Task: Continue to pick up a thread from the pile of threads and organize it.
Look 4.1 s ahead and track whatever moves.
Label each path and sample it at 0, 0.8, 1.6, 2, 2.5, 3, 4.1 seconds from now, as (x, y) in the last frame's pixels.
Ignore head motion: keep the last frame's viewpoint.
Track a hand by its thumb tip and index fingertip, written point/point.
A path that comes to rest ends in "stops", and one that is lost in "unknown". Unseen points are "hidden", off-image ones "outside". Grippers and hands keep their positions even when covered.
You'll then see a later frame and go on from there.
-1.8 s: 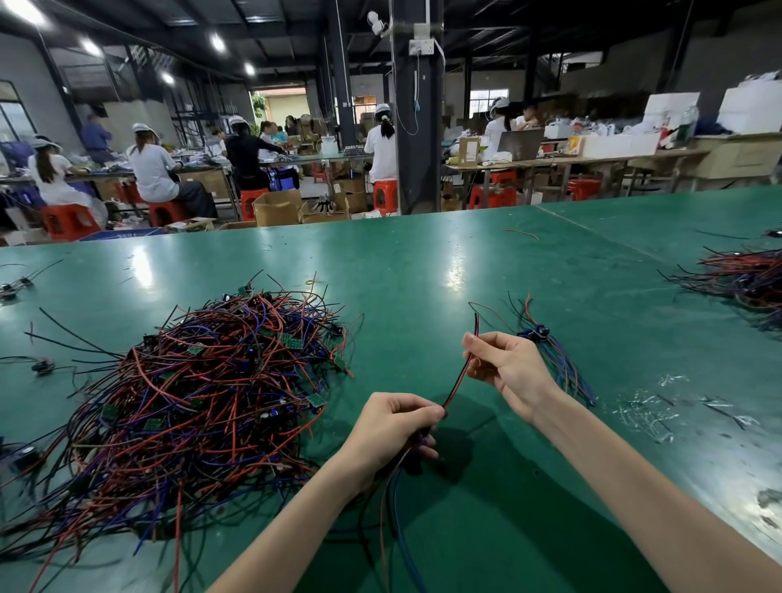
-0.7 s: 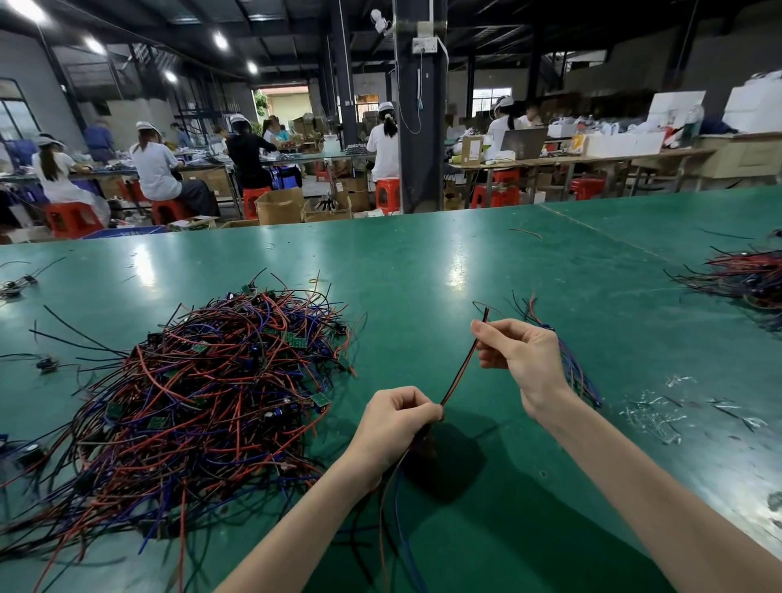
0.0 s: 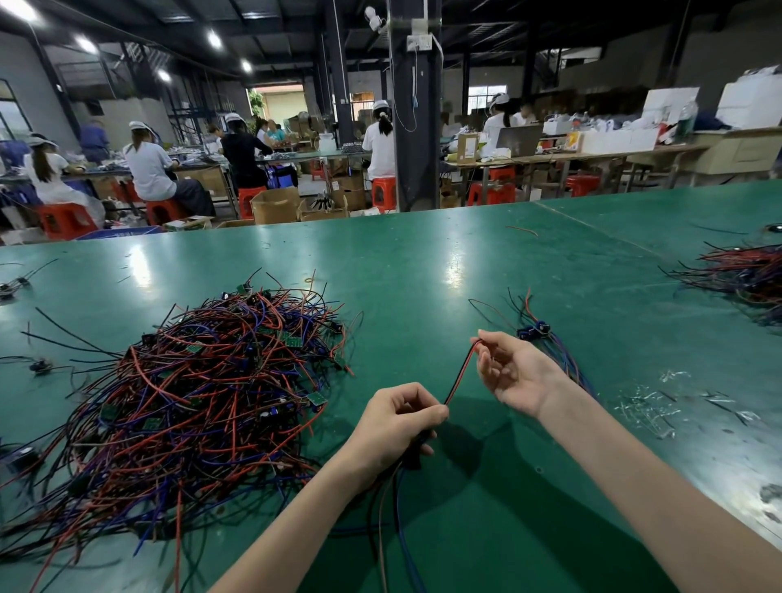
right hand: (473, 334)/(472, 343) (481, 334)/(486, 343) (485, 327)/(487, 339) (486, 336)/(491, 342) stops

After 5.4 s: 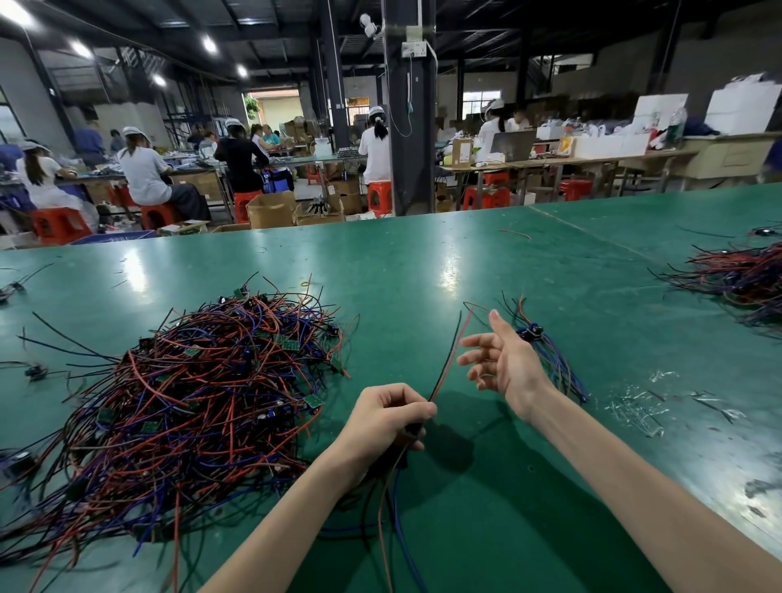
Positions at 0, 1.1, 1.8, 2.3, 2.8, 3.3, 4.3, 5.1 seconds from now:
small circuit module with red, black, blue and brown wires: (413, 430) (396, 373) (383, 367) (390, 365) (392, 366) (396, 370) (386, 358) (368, 354)
left hand: (435, 409)/(425, 417) (410, 382)/(407, 360) (395, 377)/(389, 354) (404, 375)/(398, 355) (405, 375)/(401, 360) (407, 384)/(402, 360) (401, 368)/(393, 347) (382, 363)/(371, 344)
right hand: (486, 313)/(461, 345) (408, 398)/(402, 414) (398, 401)/(397, 414) (399, 390)/(394, 403) (404, 392)/(398, 408) (406, 386)/(407, 411) (401, 382)/(403, 412) (406, 404)/(397, 418)

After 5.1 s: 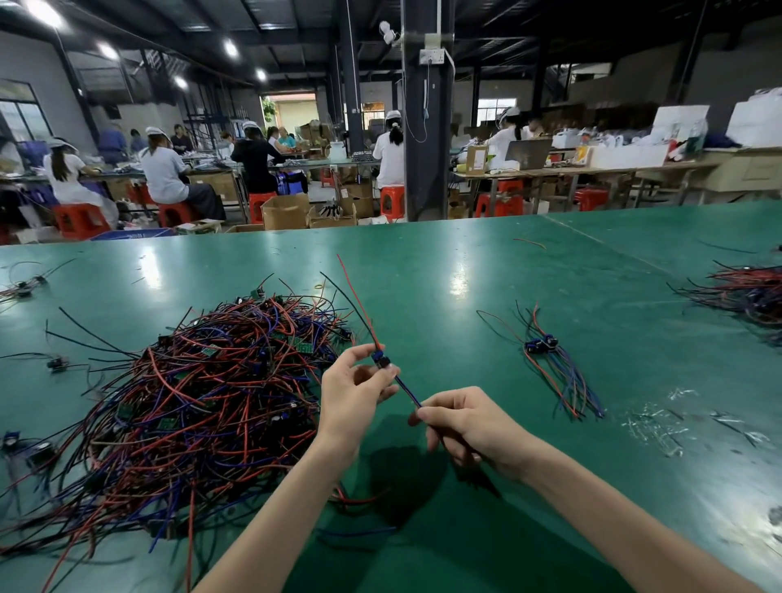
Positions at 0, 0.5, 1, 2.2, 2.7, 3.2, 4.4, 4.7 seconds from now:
small circuit module with red, black, blue and brown wires: (381, 359) (393, 346) (381, 354) stops
left hand: (394, 369)/(384, 350) (405, 356)/(396, 339) (395, 362)/(385, 350) (387, 364)/(376, 350) (384, 365)/(374, 352) (390, 366)/(382, 354) stops
right hand: (418, 412)/(409, 425) (423, 416)/(412, 415) (437, 426)/(428, 428) (443, 432)/(424, 431) (448, 432)/(436, 436) (451, 443)/(436, 445) (451, 439)/(435, 446) (451, 450)/(438, 451)

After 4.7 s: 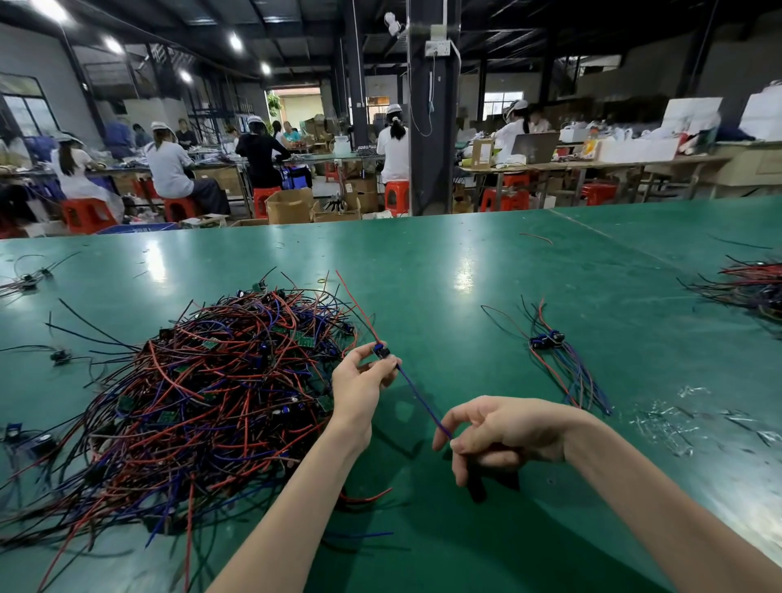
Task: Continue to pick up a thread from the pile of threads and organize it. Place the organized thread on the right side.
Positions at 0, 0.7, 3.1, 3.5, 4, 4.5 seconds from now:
small circuit module with red, black, blue and brown wires: (381, 351) (423, 360) hidden hidden hidden hidden
small circuit module with red, black, blue and brown wires: hidden hidden (425, 351) (439, 363) (440, 375) (440, 374)
left hand: (395, 359)/(385, 347) (437, 370)/(429, 354) unknown
right hand: (454, 446)/(441, 447) (437, 386)/(439, 395) (419, 349)/(420, 337) (438, 358)/(441, 351) (437, 363)/(440, 368) (440, 359)/(443, 363)

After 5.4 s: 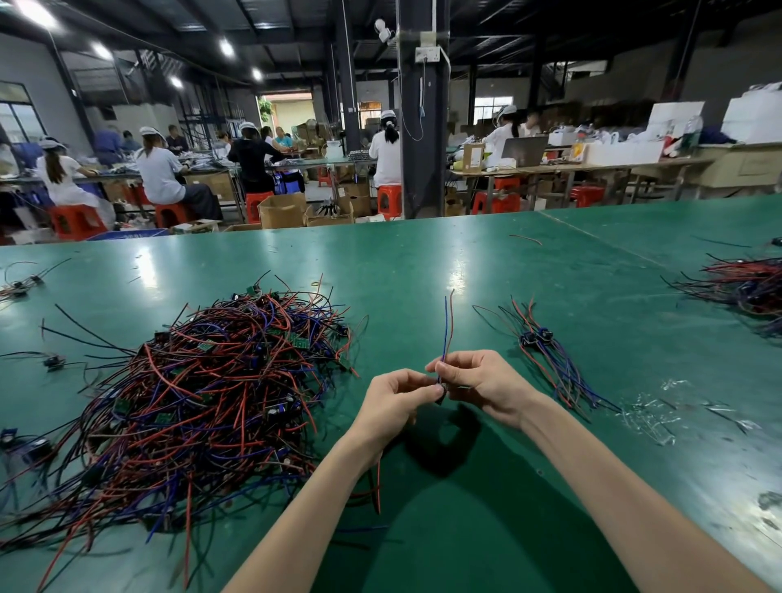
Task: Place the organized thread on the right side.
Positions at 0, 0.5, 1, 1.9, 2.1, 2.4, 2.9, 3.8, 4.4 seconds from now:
small circuit module with red, black, blue and brown wires: (440, 391) (435, 397) (432, 402) (428, 408) (427, 408) (429, 409) (427, 413) (431, 421) (431, 421)
left hand: (441, 387)/(438, 389) (439, 386)/(436, 390) (440, 387)/(437, 396) (439, 396)/(438, 406) (437, 397)/(437, 405) (438, 397)/(437, 407) (438, 402)/(439, 411) (443, 409)/(446, 417) (443, 410)/(444, 418)
right hand: (430, 368)/(427, 372) (428, 367)/(427, 367) (424, 372)/(424, 371) (470, 335)/(476, 334) (480, 329)/(485, 334) stops

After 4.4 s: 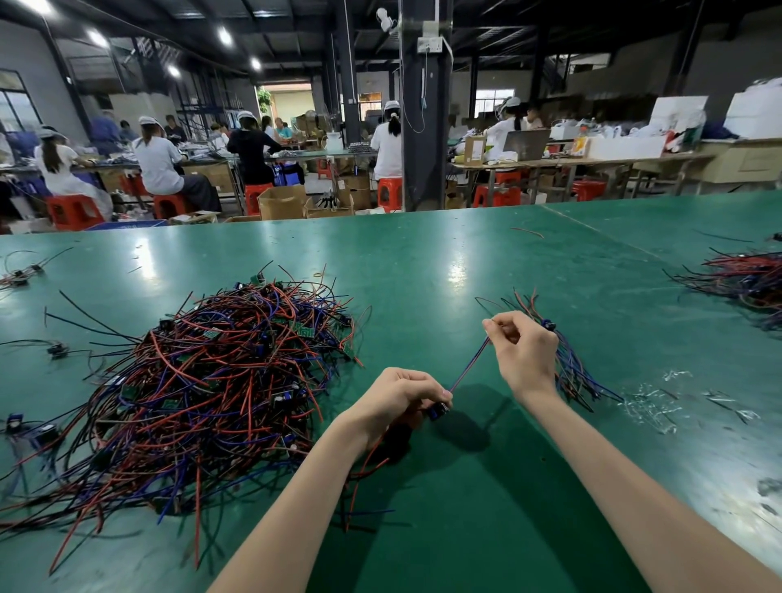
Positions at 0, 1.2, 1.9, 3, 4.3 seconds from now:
small circuit module with red, black, blue and brown wires: (436, 410) (413, 353) (419, 351) (384, 327) (540, 284)
left hand: (448, 399)/(450, 406) (411, 339)/(410, 343) (421, 357)/(417, 345) (385, 333)/(380, 322) (407, 364)/(418, 356)
right hand: (487, 319)/(489, 329) (427, 358)/(417, 367) (413, 376)/(407, 378) (445, 390)/(449, 393) (537, 303)/(542, 302)

